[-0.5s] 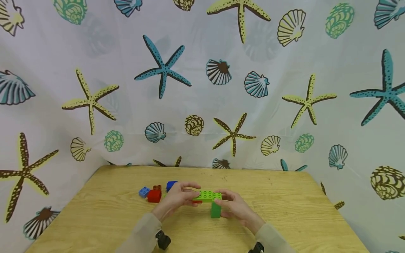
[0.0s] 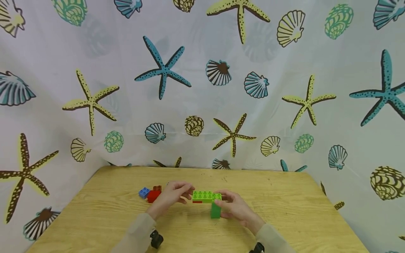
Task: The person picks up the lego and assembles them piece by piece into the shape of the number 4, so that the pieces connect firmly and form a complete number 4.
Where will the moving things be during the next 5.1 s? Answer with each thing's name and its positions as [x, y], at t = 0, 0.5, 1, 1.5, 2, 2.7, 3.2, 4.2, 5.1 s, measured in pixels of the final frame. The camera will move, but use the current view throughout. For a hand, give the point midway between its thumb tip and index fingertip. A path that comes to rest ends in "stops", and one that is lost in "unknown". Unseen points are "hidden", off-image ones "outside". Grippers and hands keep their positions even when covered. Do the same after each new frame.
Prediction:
small lime green lego brick: [167, 199] [167, 199] [167, 199] [167, 199] [168, 198] [169, 198] [172, 197] [183, 186] [198, 187]
left hand: [184, 181] [175, 181] [170, 186] [165, 187] [164, 190] [164, 192] [168, 189] [177, 178] [190, 181]

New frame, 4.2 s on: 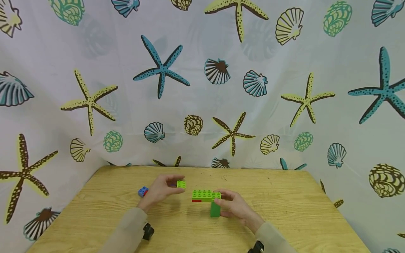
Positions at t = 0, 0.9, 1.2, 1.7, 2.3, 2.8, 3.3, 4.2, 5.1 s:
small lime green lego brick: [182, 185] [197, 186] [205, 189] [213, 191] [214, 193] stops
left hand: [177, 177] [190, 180] [197, 182] [205, 184] [206, 186] stops

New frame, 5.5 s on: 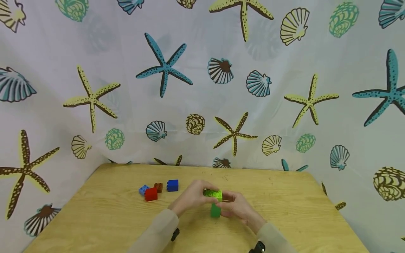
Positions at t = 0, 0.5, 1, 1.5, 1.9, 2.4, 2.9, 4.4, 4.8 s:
left hand: [208, 188] [202, 187] [198, 183] [184, 175] [173, 174] [169, 174] [167, 175] [169, 174] [170, 172]

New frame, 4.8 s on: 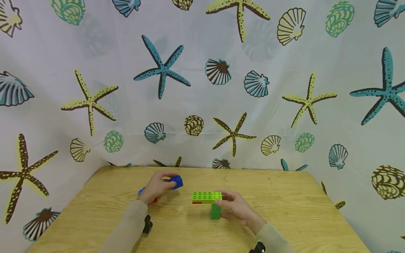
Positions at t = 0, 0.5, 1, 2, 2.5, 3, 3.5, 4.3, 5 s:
dark blue lego brick: [177, 182] [180, 179] [183, 179] [191, 178] [195, 178] [202, 183] [209, 186] [216, 190] [217, 189]
left hand: [170, 173] [174, 171] [176, 171] [185, 170] [189, 171] [196, 176] [201, 177] [207, 183] [208, 183]

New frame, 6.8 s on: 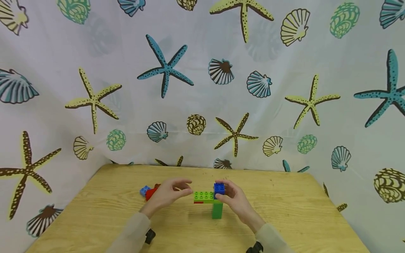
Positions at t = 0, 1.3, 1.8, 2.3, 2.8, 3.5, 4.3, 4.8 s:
tall red lego brick: [151, 194] [151, 194] [154, 195] [153, 194] [155, 192] [160, 185] [170, 182] [176, 180]
left hand: [184, 180] [149, 179] [149, 184] [149, 186] [151, 184] [157, 176] [166, 175] [173, 173]

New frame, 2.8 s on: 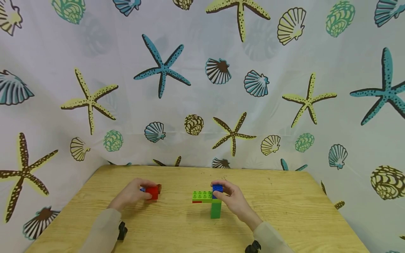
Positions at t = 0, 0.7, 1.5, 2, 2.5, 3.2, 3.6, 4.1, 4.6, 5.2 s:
tall red lego brick: [153, 193] [158, 185] [167, 183] [174, 180] [182, 180] [189, 185] [191, 188] [196, 188] stops
left hand: [149, 184] [155, 176] [164, 175] [171, 173] [178, 173] [185, 178] [187, 180] [191, 180] stops

